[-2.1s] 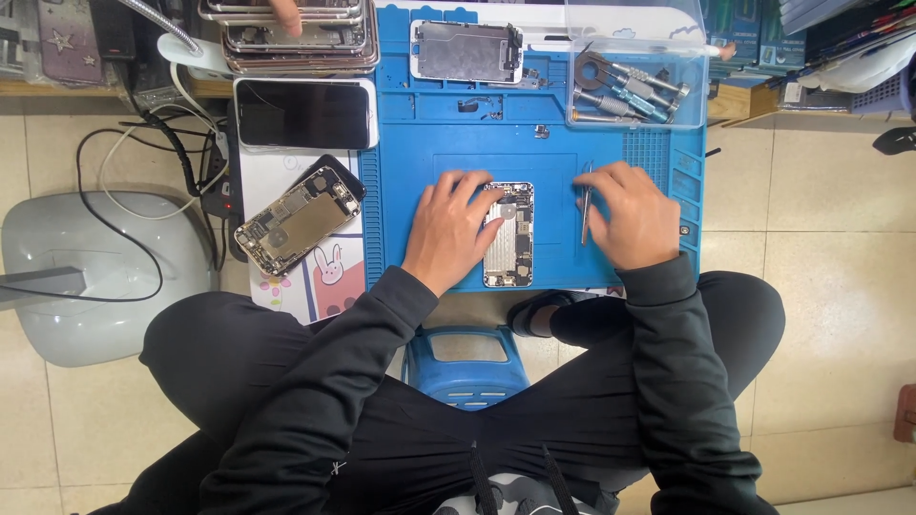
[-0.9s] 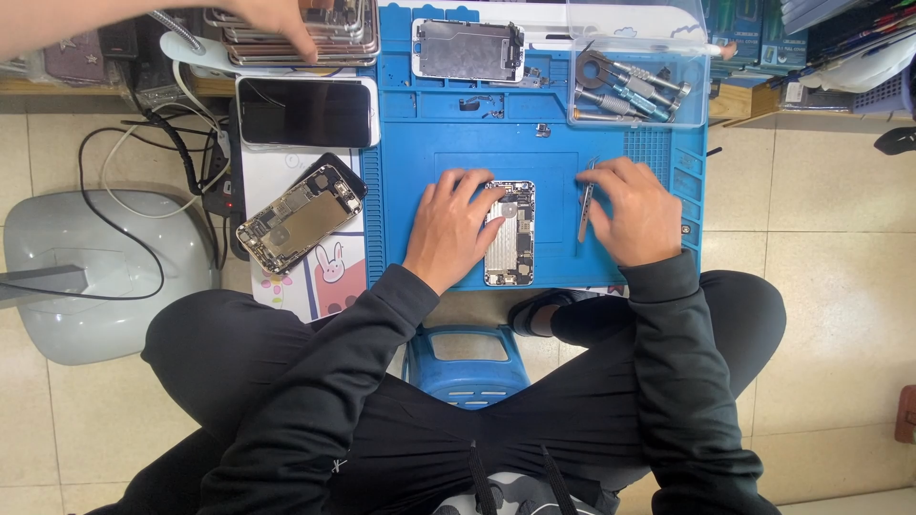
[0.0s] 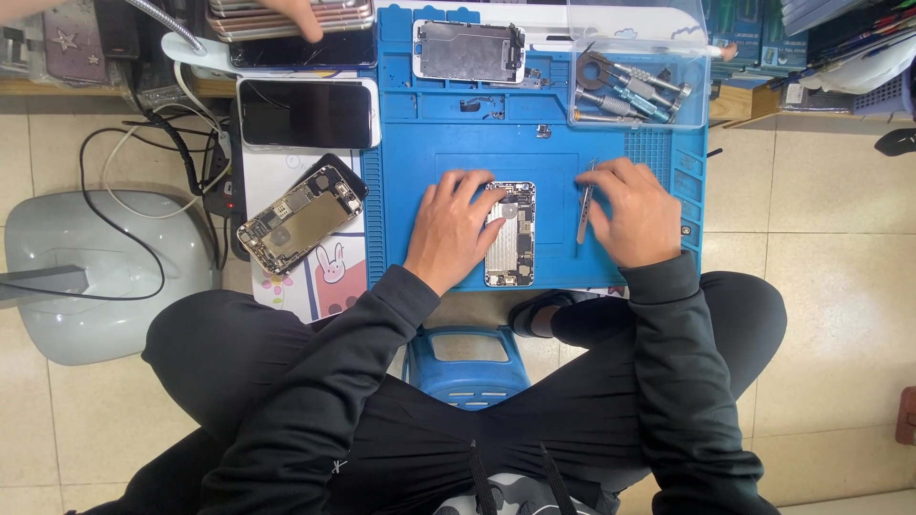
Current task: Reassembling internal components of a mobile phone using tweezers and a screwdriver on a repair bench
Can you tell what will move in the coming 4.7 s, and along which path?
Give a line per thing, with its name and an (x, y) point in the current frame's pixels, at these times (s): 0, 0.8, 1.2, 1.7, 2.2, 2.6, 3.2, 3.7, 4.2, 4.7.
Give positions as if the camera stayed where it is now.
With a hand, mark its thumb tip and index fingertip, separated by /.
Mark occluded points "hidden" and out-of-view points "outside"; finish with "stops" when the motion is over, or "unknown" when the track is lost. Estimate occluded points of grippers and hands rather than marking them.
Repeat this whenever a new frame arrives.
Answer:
metal tweezers: (585, 207) (586, 208) (585, 209) (620, 195) (604, 184) (593, 189) (583, 198) (596, 187) (591, 193) (591, 193)
right hand: (595, 202)/(585, 182) (594, 200)/(585, 182) (594, 200)/(584, 182) (595, 173)/(600, 171) (597, 181)/(593, 170) (593, 210)/(591, 182) (583, 224)/(583, 195) (598, 200)/(600, 180) (609, 165)/(615, 151) (637, 91)/(642, 78)

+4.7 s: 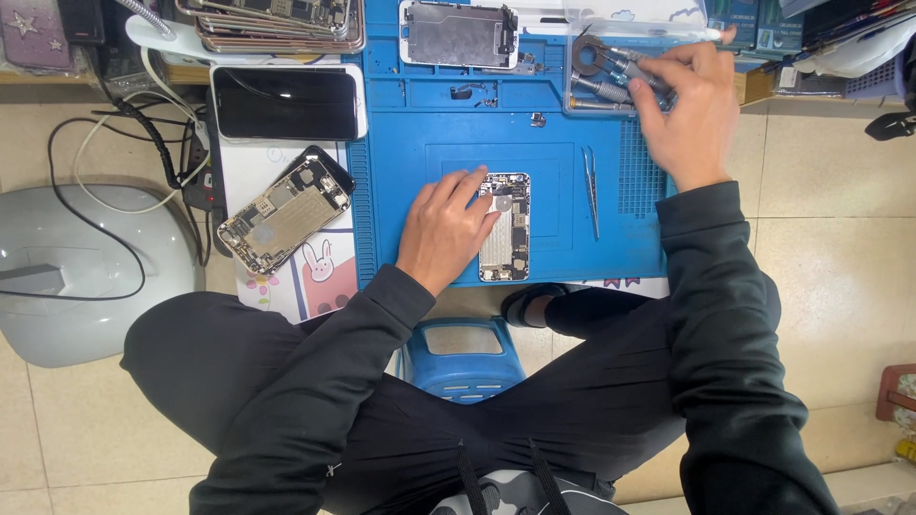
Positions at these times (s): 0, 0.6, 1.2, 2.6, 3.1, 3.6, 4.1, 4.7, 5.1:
blue precision screwdriver: (631, 82) (631, 82) (632, 84) (567, 148) (535, 158) (529, 162) (523, 163) (515, 168) (513, 168)
right hand: (635, 78)/(640, 63) (641, 86)/(655, 71) (642, 87)/(655, 83) (549, 163)/(581, 107) (518, 176)/(561, 118) (512, 178)/(547, 121) (509, 178)/(534, 127) (514, 169)/(511, 146) (515, 168)/(504, 142)

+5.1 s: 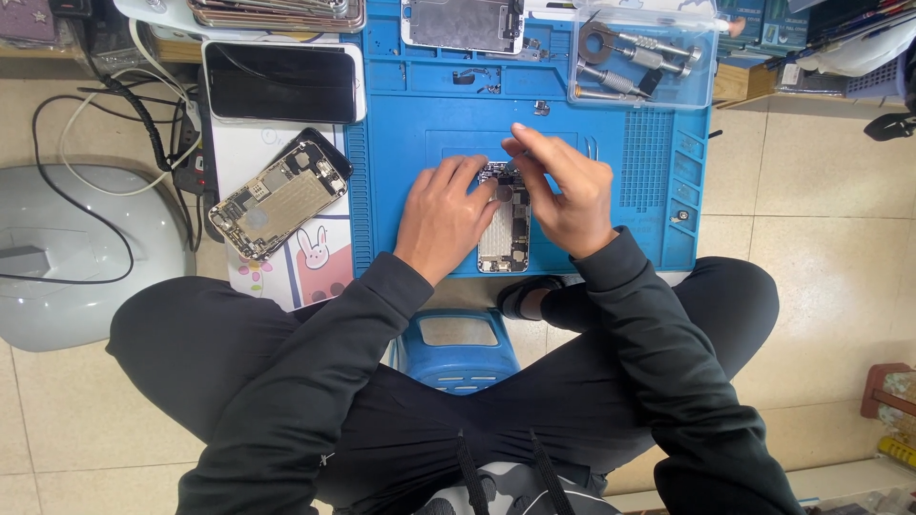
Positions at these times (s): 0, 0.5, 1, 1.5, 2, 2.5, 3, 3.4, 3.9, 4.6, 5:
blue precision screwdriver: (518, 156) (515, 157) (511, 157) (511, 157) (512, 165) (516, 168) (524, 167) (528, 166) (557, 160) (573, 164) (573, 163)
left hand: (494, 200)/(491, 187) (494, 201)/(491, 188) (494, 201)/(491, 187) (493, 201)/(490, 187) (492, 201)/(487, 188) (493, 201)/(490, 181) (493, 199)/(489, 179) (491, 197)/(487, 179) (492, 195)/(489, 177) (496, 174)/(498, 171) (497, 173)/(499, 173)
right hand: (519, 157)/(509, 129) (512, 163)/(504, 139) (512, 149)/(521, 155) (505, 160)/(513, 151) (504, 165)/(509, 153) (513, 175)/(511, 156) (519, 173)/(517, 156) (518, 175)/(516, 157) (535, 161)/(544, 145) (553, 149)/(575, 143) (551, 151)/(572, 145)

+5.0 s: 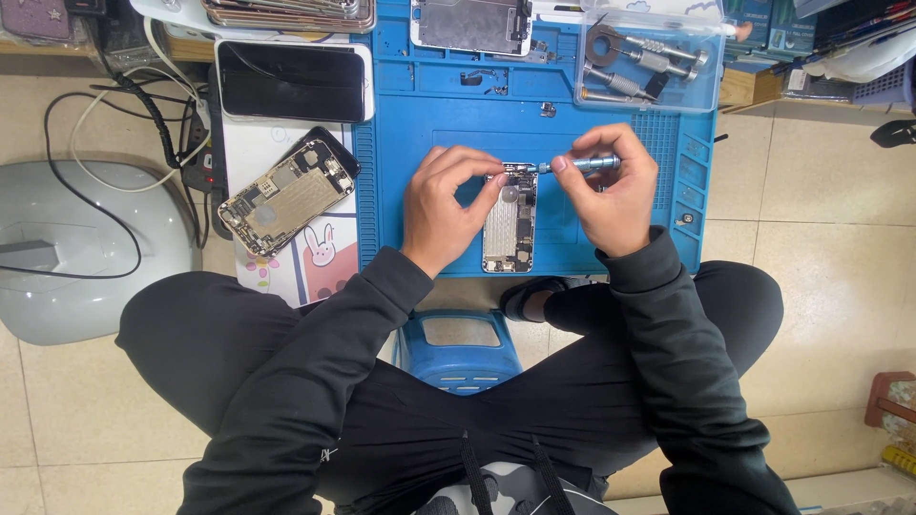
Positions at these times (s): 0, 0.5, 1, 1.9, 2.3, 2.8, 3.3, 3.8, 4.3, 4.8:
blue precision screwdriver: (580, 164) (587, 158) (581, 157) (584, 147) (576, 124) (526, 148) (518, 156) stops
left hand: (503, 173)/(505, 173) (469, 153)/(471, 155) (465, 155)/(466, 153) (506, 217)/(495, 193) (518, 226)/(501, 178) (519, 230)/(499, 186) (518, 231)/(497, 193) (520, 228)/(499, 183) stops
right hand: (558, 152)/(578, 146) (566, 144)/(587, 139) (562, 143)/(582, 137) (561, 136)/(569, 140) (554, 136)/(584, 98) (512, 159)/(538, 114) (506, 163)/(526, 127) (506, 162)/(503, 136) (505, 163)/(505, 128) (504, 152)/(525, 160)

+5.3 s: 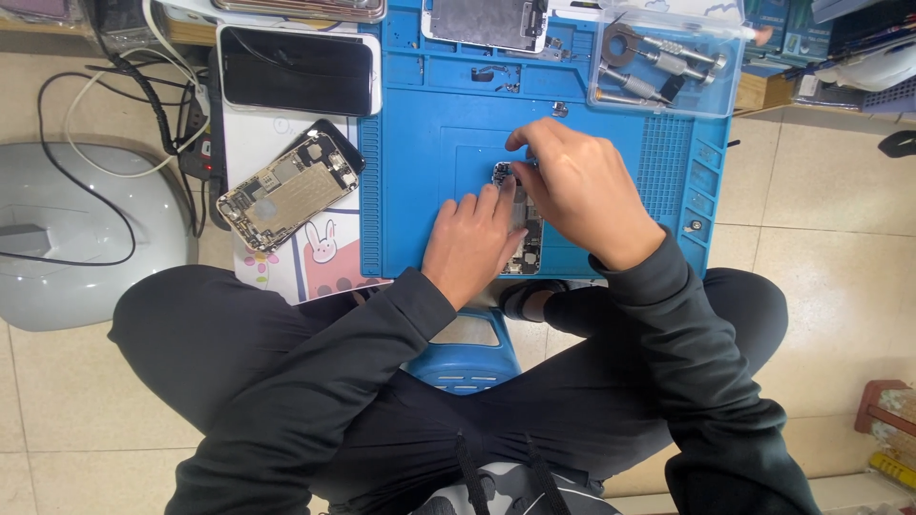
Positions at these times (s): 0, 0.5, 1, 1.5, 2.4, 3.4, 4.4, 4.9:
right hand: (521, 163)/(514, 148) (518, 169)/(512, 151) (521, 172)/(516, 153) (522, 179)/(516, 156) (529, 180)/(520, 163) (518, 175)/(519, 158) (517, 157)/(515, 146) (516, 160)/(511, 150)

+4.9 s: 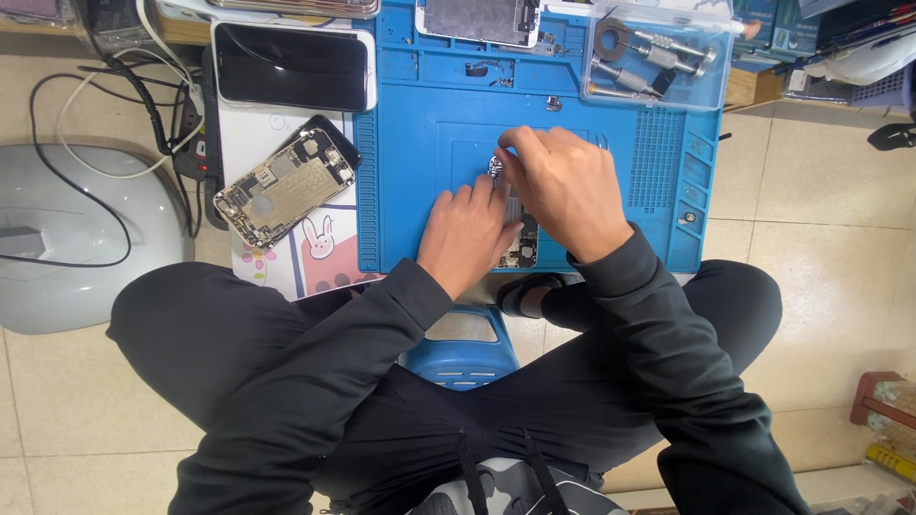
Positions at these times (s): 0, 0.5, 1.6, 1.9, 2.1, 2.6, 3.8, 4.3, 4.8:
blue precision screwdriver: (511, 156) (510, 156) (515, 161) (520, 164) (522, 165) (542, 144) (521, 134) (614, 96) (672, 79)
left hand: (520, 225)/(499, 181) (518, 225)/(501, 182) (519, 226)/(503, 179) (520, 225)/(506, 175) (519, 225)/(506, 174) (519, 225)/(510, 167) (469, 187)/(461, 152) stops
right hand: (511, 153)/(505, 142) (507, 156)/(509, 149) (512, 167)/(514, 154) (518, 171)/(517, 167) (519, 169)/(518, 167) (536, 147)/(544, 141) (513, 130)/(529, 124) (602, 87)/(615, 86) (667, 71)/(670, 67)

